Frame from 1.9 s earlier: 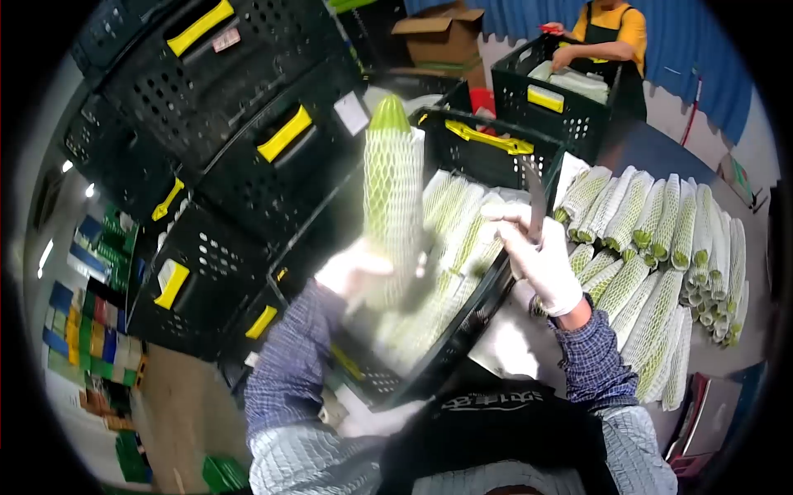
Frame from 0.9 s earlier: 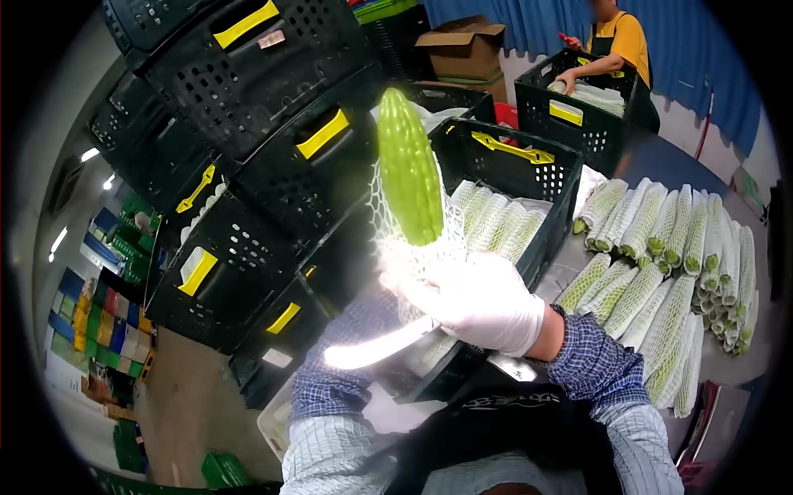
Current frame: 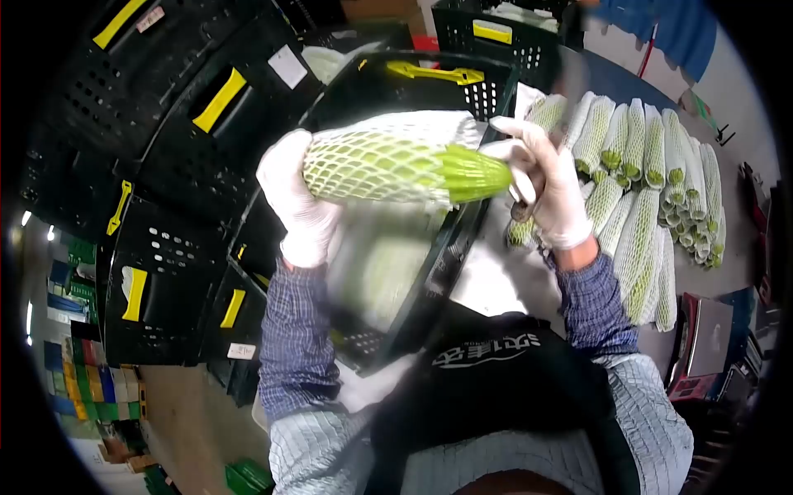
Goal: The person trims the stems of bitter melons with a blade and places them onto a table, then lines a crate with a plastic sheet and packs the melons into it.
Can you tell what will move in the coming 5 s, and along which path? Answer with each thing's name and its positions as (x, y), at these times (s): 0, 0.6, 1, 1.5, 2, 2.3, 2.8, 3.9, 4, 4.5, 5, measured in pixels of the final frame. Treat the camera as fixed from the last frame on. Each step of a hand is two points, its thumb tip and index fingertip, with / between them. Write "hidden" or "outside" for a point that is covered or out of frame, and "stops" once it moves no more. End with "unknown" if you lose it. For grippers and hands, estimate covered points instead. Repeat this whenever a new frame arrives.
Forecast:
curved knife: (561, 124) (450, 173) (412, 131) (368, 75) (297, 201) (438, 196) (665, 288) hidden hidden hidden (551, 228)
large bitter melon in foam net: (403, 167) (334, 160) (265, 159) (339, 159) (297, 193) (424, 218) (635, 267) (715, 331) stops
left hand: (353, 164)/(308, 136) (237, 171)/(280, 119) (300, 192)/(279, 140) (361, 240)/(346, 156) (259, 179)/(292, 123) (329, 199)/(408, 145) (406, 216)/(425, 175) (384, 184)/(405, 171) (384, 184)/(402, 171) (385, 186)/(395, 175) (345, 163)/(343, 164)
right hand: (527, 128)/(497, 129) (389, 254)/(382, 163) (417, 159)/(396, 115) (400, 87)/(381, 59) (334, 215)/(323, 198) (450, 292)/(417, 249) (638, 314)/(638, 276) (708, 336)/(715, 349) (709, 336)/(717, 348) (655, 289)/(656, 268) (546, 268)/(535, 249)

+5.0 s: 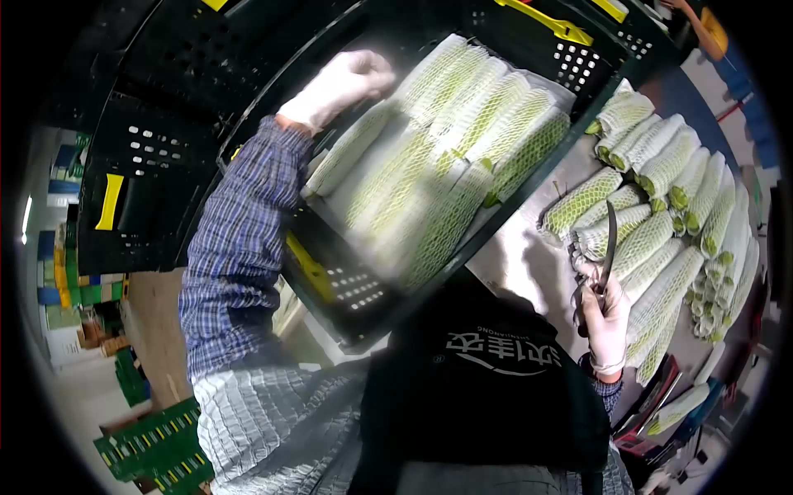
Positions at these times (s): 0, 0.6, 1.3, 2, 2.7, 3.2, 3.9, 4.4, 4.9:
curved knife: (607, 254) (614, 235) (732, 96) (560, 148) (345, 334) (333, 363) (675, 146) (447, 144) (574, 45)
bitter melon in foam net: (351, 146) (369, 135) (516, 62) (409, 83) (307, 119) (296, 141) (349, 80) (419, 96) (414, 109)
left hand: (391, 77)/(388, 76) (374, 169)/(346, 149) (477, 178)/(482, 72) (405, 202)/(452, 81) (429, 188)/(444, 55) (422, 190)/(433, 59) (345, 75)/(395, 46) (370, 70)/(427, 74) (368, 69)/(410, 72)
right hand: (581, 294)/(581, 268) (592, 270)/(587, 247) (681, 138)/(677, 89) (545, 192)/(578, 110) (402, 312)/(337, 270) (390, 331)/(344, 316) (627, 166)/(622, 131) (523, 138)/(501, 75) (585, 103)/(585, 74)

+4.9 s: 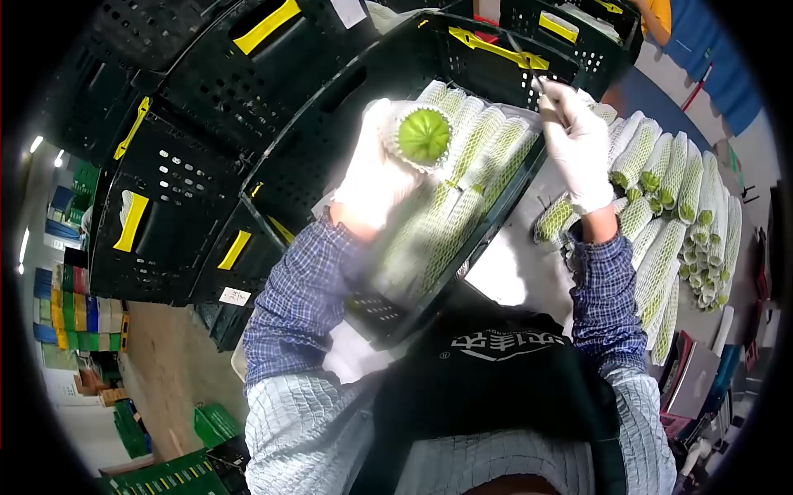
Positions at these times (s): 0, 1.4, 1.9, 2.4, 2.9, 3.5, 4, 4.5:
curved knife: (528, 68) hidden (668, 313) (660, 296) (642, 200) (551, 104) (469, 131) (387, 112)
bitter melon in foam net: (419, 134) (677, 311) (646, 308) (646, 308) (646, 308) hidden hidden hidden
bitter melon in foam net: hidden hidden (381, 225) (372, 231) (416, 76) (453, 143) (416, 143) (357, 110)
left hand: (383, 104)/(412, 107) (464, 121)/(468, 116) (419, 176)/(404, 170) (402, 218)/(394, 208) (435, 127)/(432, 89) (468, 185)/(455, 146) (463, 166)/(448, 129) (401, 126)/(379, 117)
right hand: (542, 108)/(539, 88) (660, 349)/(679, 331) (667, 308)/(675, 289) (652, 296)/(658, 278) (629, 193)/(624, 170) (529, 96)/(526, 73) (462, 133)/(434, 61) (380, 118)/(347, 84)

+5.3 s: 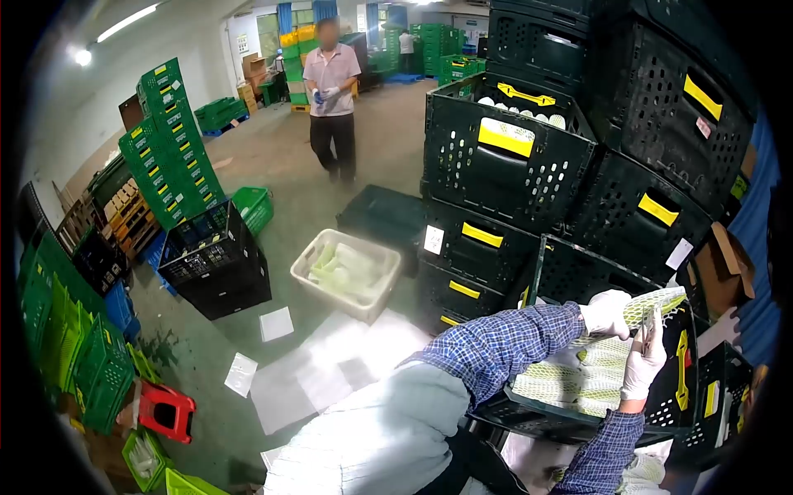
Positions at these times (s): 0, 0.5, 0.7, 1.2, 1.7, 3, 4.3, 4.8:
curved knife: (646, 337) (648, 334) (648, 334) (644, 342) (605, 350) (641, 356) (634, 329) (679, 327)
bitter melon in foam net: (632, 314) (635, 313) (637, 311) (642, 313) (649, 307) (631, 297) (623, 313) (613, 323)
left hand: (623, 339)/(622, 316) (625, 338)/(624, 316) (626, 337)/(625, 318) (630, 342)/(630, 324) (638, 334)/(649, 322) (629, 294)/(641, 289) (629, 323)/(637, 316) (624, 296)/(630, 306)
right hand: (640, 336)/(657, 308) (641, 336)/(658, 308) (641, 335)/(658, 308) (639, 336)/(656, 309) (615, 348)/(632, 312) (625, 340)/(647, 312) (649, 341)/(660, 317) (667, 336)/(670, 328)

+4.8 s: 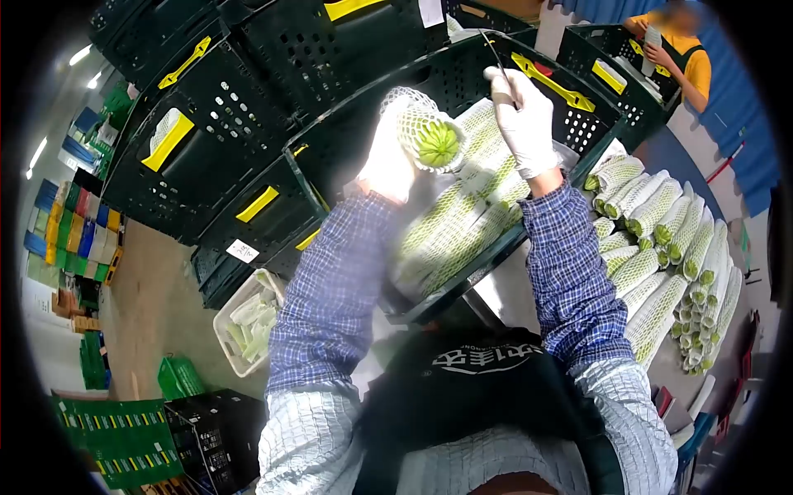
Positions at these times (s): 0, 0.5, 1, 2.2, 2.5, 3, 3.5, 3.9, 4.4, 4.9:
curved knife: (498, 64) (451, 148) (647, 288) (652, 370) (651, 351) (683, 326) (762, 316) hidden hidden (752, 364)
bitter melon in foam net: (425, 134) (438, 128) (592, 263) (655, 379) stops
bitter melon in foam net: hidden hidden hidden (465, 128) (465, 128) (483, 114) (440, 39) (434, 47) (468, 70) (476, 81)
left hand: (402, 105)/(422, 101) (410, 69)/(441, 69) (400, 92)/(440, 87) (465, 162)/(454, 155) (474, 163)/(463, 164) (478, 112)/(473, 120) (425, 134)/(444, 122) (439, 181)/(458, 152) (462, 183)/(472, 154) (472, 181)/(479, 152)
right hand: (493, 86)/(489, 75) (444, 187)/(453, 112) (619, 326)/(614, 271) (649, 368)/(660, 352) (648, 348)/(655, 335) (660, 296)/(658, 286) (739, 349)/(755, 295) unknown

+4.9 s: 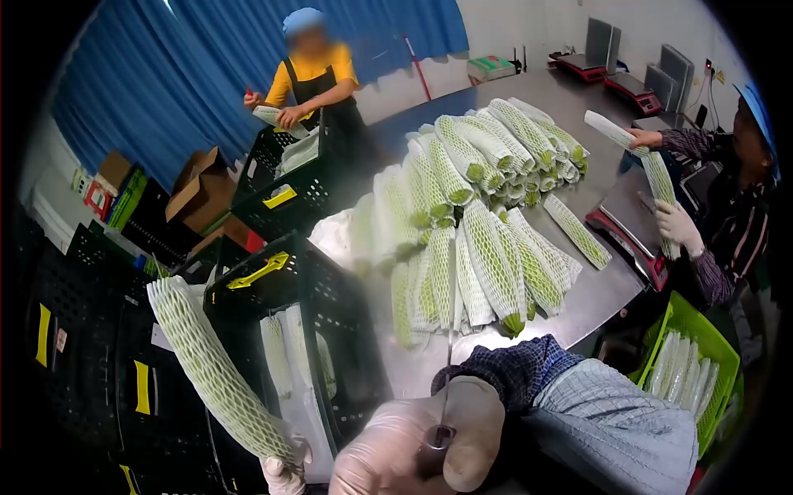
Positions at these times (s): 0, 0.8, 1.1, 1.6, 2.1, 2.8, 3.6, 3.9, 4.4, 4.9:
curved knife: (449, 346) (129, 339) (271, 312) (244, 344) (201, 403) (209, 346) (212, 356) (216, 400) (214, 402) hidden
bitter melon in foam net: (217, 375) (216, 333) (241, 365) (242, 341) (205, 393) (217, 374) (240, 367) (234, 373) (232, 370) (238, 367)
left hand: (269, 442)/(263, 410) (275, 438)/(263, 406) (277, 438)/(278, 408) (309, 452)/(288, 413) (207, 420)/(206, 387) (251, 428)/(226, 393) (272, 414)/(245, 380) (272, 412)/(244, 380) (262, 407)/(233, 385) (255, 399)/(234, 382)
right hand: (487, 472)/outside (167, 442)/(114, 384) (249, 344)/(238, 328) (238, 385)/(238, 353) (211, 417)/(211, 388) (215, 330)/(193, 320) (210, 348)/(193, 324) (221, 375)/(204, 350) (235, 390)/(201, 361) (276, 432)/(225, 422)

